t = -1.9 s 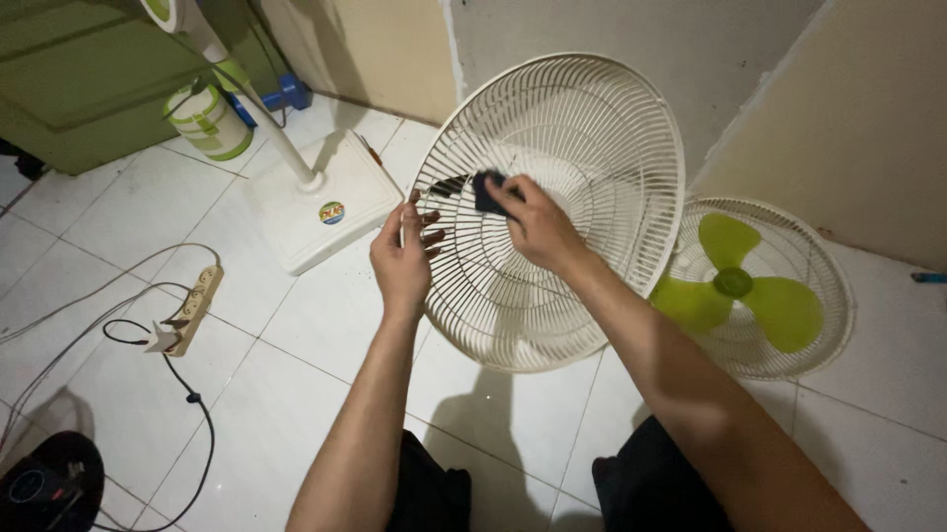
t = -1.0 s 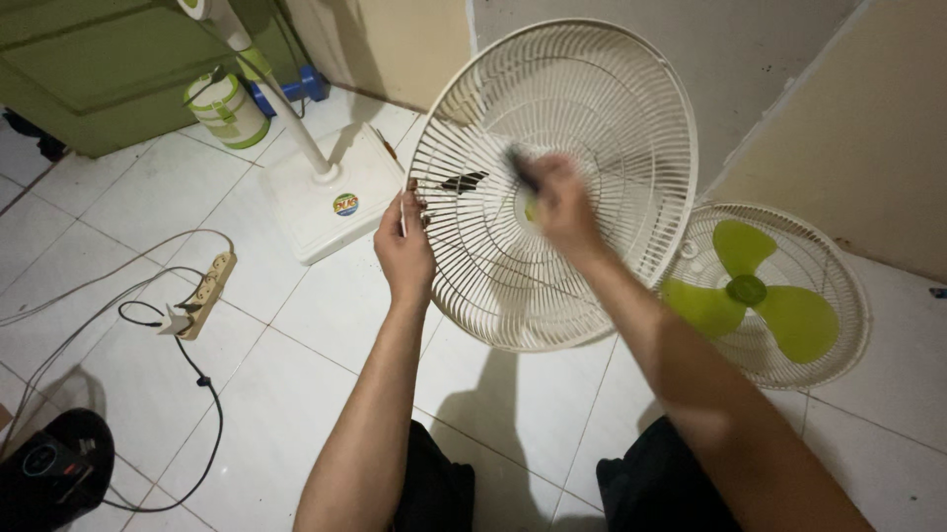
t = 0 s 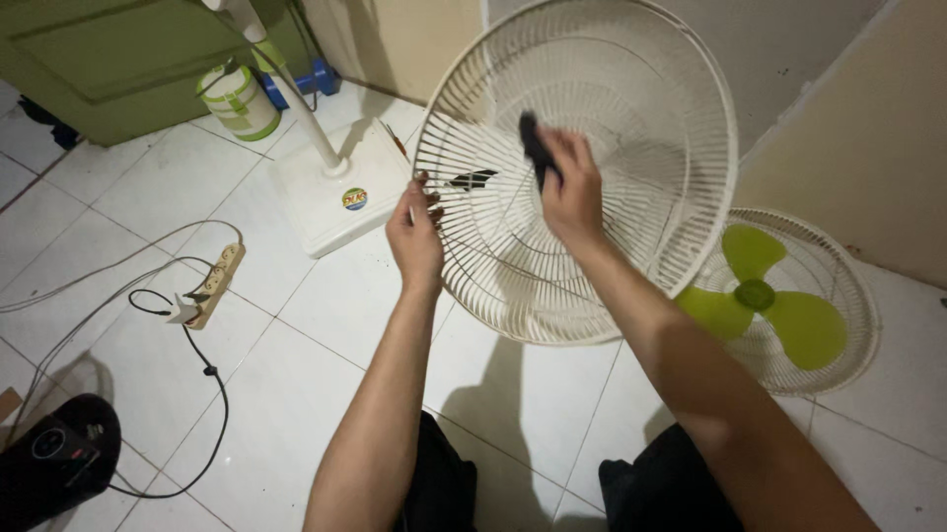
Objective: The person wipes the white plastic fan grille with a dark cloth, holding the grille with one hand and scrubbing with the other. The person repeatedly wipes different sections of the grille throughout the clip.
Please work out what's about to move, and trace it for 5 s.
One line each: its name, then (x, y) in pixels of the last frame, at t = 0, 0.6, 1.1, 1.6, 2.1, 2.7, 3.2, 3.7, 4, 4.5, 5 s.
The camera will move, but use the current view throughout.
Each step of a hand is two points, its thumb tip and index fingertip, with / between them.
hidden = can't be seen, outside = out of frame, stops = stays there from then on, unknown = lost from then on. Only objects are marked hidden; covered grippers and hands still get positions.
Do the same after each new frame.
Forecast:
white fan grille with green center cap: (565, 180) (543, 161) (547, 175) (551, 190) (530, 166) (530, 152) (508, 151) (512, 143) (521, 150) (519, 143) (508, 141)
dark cloth: (536, 145) (511, 246) (508, 123) (538, 165) (592, 136) (550, 76) (528, 201) (451, 160) (511, 218) (530, 203) (538, 240)
left hand: (417, 185)/(429, 176) (380, 184)/(403, 179) (396, 188)/(409, 178) (407, 187)/(414, 177) (371, 186)/(393, 178) (359, 192)/(384, 183) (358, 198)/(378, 186) (358, 197)/(375, 186) (356, 197)/(383, 189) (361, 198)/(382, 187) (349, 199)/(376, 189)
right hand: (552, 175)/(536, 136) (553, 265)/(505, 252) (538, 150)/(500, 116) (547, 185)/(525, 170) (617, 167)/(583, 135) (585, 107)/(545, 67) (539, 238)/(537, 194) (489, 182)/(443, 156) (542, 236)/(493, 228) (567, 214)/(520, 204) (570, 240)/(523, 253)

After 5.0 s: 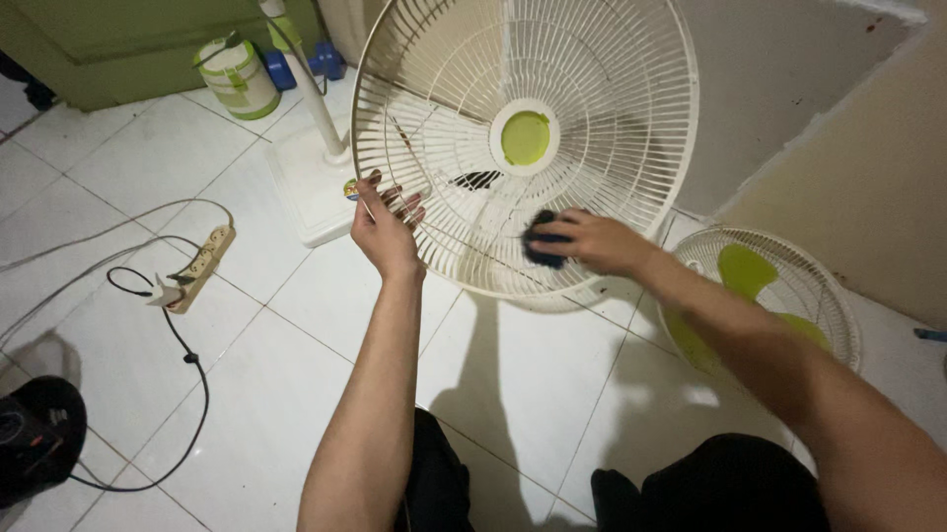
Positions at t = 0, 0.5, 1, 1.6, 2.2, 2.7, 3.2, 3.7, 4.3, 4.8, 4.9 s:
white fan grille with green center cap: (525, 136) (524, 144) (506, 129) (527, 160) (516, 130) (501, 138) (546, 158) (528, 130) (506, 142) (541, 139) (544, 140)
dark cloth: (545, 239) (491, 206) (587, 193) (571, 165) (584, 143) (497, 216) (592, 136) (606, 149) (493, 232) (607, 171) (576, 188)
left hand: (360, 182)/(386, 174) (384, 183)/(389, 170) (369, 178)/(376, 165) (379, 183)/(397, 174) (363, 182)/(376, 167) (368, 184)/(369, 174) (404, 180)/(405, 170) (372, 181)/(385, 171) (364, 186)/(375, 173) (378, 183)/(393, 169) (379, 184)/(396, 170)
right hand: (576, 242)/(529, 251) (528, 214)/(484, 210) (603, 205)/(578, 186) (592, 187)/(581, 158) (591, 168)/(597, 132) (513, 216)/(504, 192) (603, 168)/(600, 124) (616, 171)/(624, 138) (505, 258)/(495, 225) (612, 211)/(613, 167) (587, 224)/(579, 180)

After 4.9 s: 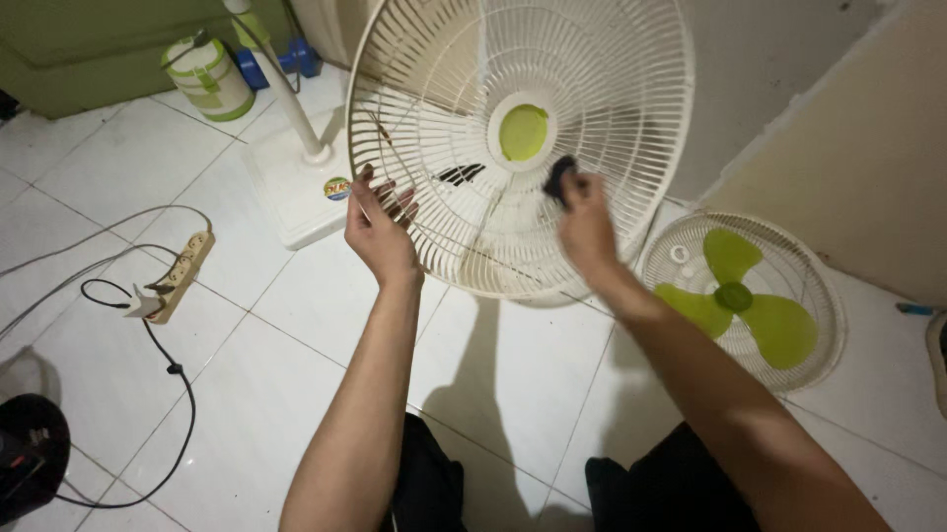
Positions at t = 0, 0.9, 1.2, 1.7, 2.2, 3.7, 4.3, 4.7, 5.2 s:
white fan grille with green center cap: (522, 132) (512, 130) (500, 125) (511, 146) (570, 179) (560, 189) (552, 190) (563, 196) (566, 170)
dark cloth: (559, 179) (539, 190) (532, 201) (502, 249) (545, 112) (482, 206) (478, 199) (642, 138) (534, 158)
left hand: (352, 183)/(371, 168) (341, 183)/(364, 169) (335, 185)/(357, 173) (356, 183)/(368, 168) (404, 184)/(419, 176) (421, 178)/(426, 173) (429, 181)/(424, 175) (417, 178)/(426, 174) (392, 179)/(411, 172)
right hand: (571, 216)/(562, 171) (550, 223)/(541, 192) (544, 197)/(546, 195) (512, 255)/(506, 228) (566, 144)/(555, 96) (496, 219)/(477, 191) (500, 221)/(472, 190) (645, 161)/(658, 129) (535, 194)/(531, 154)

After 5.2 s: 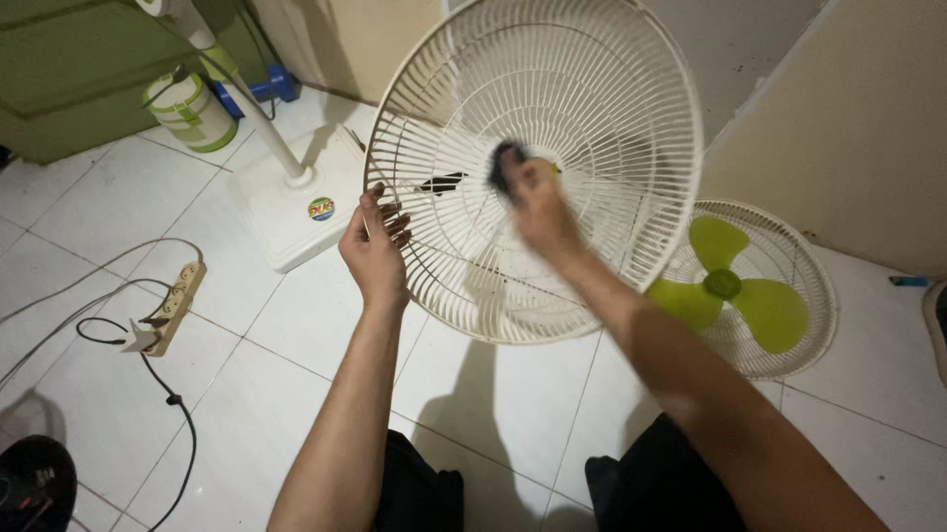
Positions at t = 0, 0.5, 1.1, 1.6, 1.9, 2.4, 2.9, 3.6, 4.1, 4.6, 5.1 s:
white fan grille with green center cap: (536, 177) (509, 179) (509, 180) (511, 178) (503, 170) (519, 183) (524, 180) (510, 177) (501, 160) (496, 144) (494, 144)
dark cloth: (506, 167) (570, 156) (533, 197) (517, 192) (505, 206) (515, 182) (521, 158) (495, 206) (548, 162) (553, 151) (544, 155)
left hand: (365, 200)/(384, 191) (351, 200)/(365, 191) (364, 199)/(367, 186) (365, 201)/(370, 189) (360, 197)/(370, 190) (375, 200)/(384, 187) (373, 199)/(382, 185) (356, 201)/(368, 190) (331, 199)/(352, 189) (317, 204)/(347, 192) (316, 202)/(349, 192)
right hand: (511, 202)/(503, 163) (577, 176)/(577, 137) (549, 215)/(533, 193) (526, 221)/(511, 184) (518, 220)/(508, 191) (527, 196)/(505, 168) (527, 185)/(525, 142) (511, 224)/(482, 199) (556, 193)/(544, 152) (560, 182)/(550, 134) (562, 175)/(553, 131)

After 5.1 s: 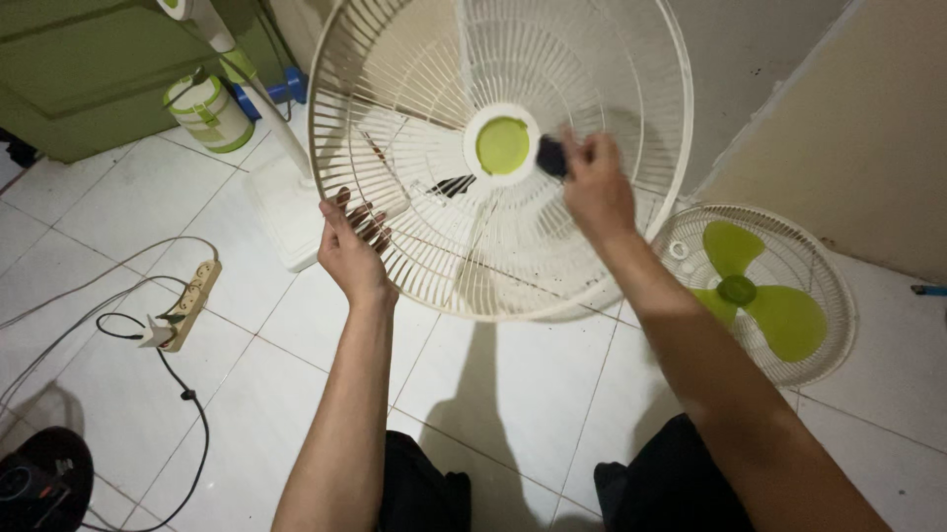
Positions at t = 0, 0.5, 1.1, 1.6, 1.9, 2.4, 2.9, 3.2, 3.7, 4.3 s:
white fan grille with green center cap: (502, 145) (529, 174) (525, 179) (487, 147) (488, 149) (505, 144) (497, 147) (498, 145) (528, 159) (546, 134)
dark cloth: (552, 157) (568, 154) (559, 157) (494, 209) (576, 128) (558, 128) (533, 203) (517, 176) (452, 83) (570, 255)
left hand: (323, 203)/(356, 193) (359, 201)/(377, 190) (359, 204)/(377, 195) (326, 211)/(352, 200) (331, 221)/(354, 207) (343, 216)/(365, 204) (341, 218)/(368, 203) (334, 215)/(368, 205) (365, 202)/(390, 198) (378, 187)/(406, 178)
right hand: (570, 177)/(561, 133) (583, 169)/(555, 143) (570, 179)/(546, 146) (510, 225)/(489, 192) (583, 162)/(584, 111) (561, 159)/(569, 115) (544, 219)/(542, 181) (530, 193)/(522, 155) (475, 104)/(449, 60) (594, 270)/(554, 269)

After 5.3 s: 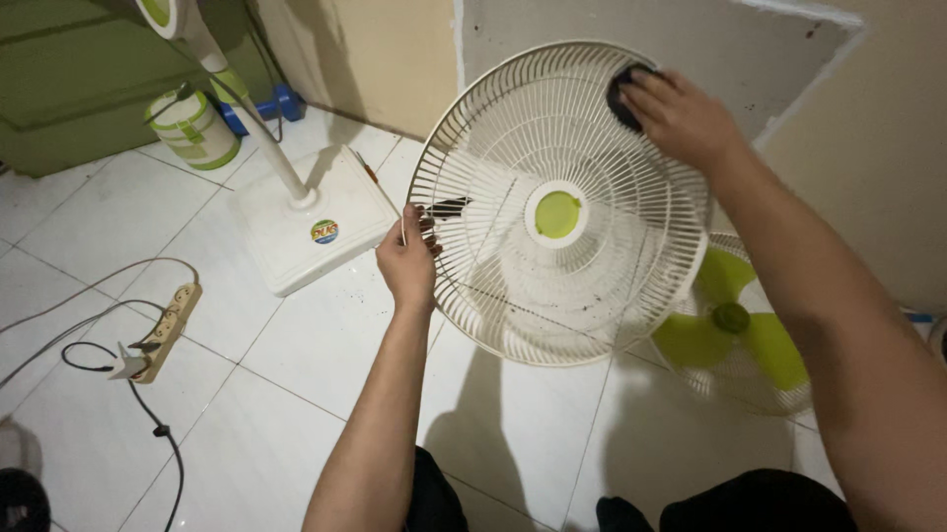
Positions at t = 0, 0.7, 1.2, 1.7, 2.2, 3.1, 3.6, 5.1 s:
white fan grille with green center cap: (556, 211) (512, 180) (524, 179) (508, 170) (559, 201) (508, 185) (506, 175) (522, 195)
dark cloth: (630, 96) (496, 279) (471, 217) (603, 237) (470, 117) (483, 242) (591, 120) (597, 247)
left hand: (410, 208)/(427, 213) (378, 216)/(387, 215) (379, 212)/(396, 210) (362, 218)/(384, 214) (406, 211)/(421, 213) (390, 213)/(389, 210) (378, 215)/(386, 214) (384, 202)/(391, 214)
right hand: (652, 116)/(624, 93) (503, 281)/(499, 268) (491, 244)/(455, 211) (624, 247)/(592, 242) (497, 135)/(474, 128) (486, 245)/(482, 240) (597, 124)/(587, 114) (617, 263)/(582, 253)

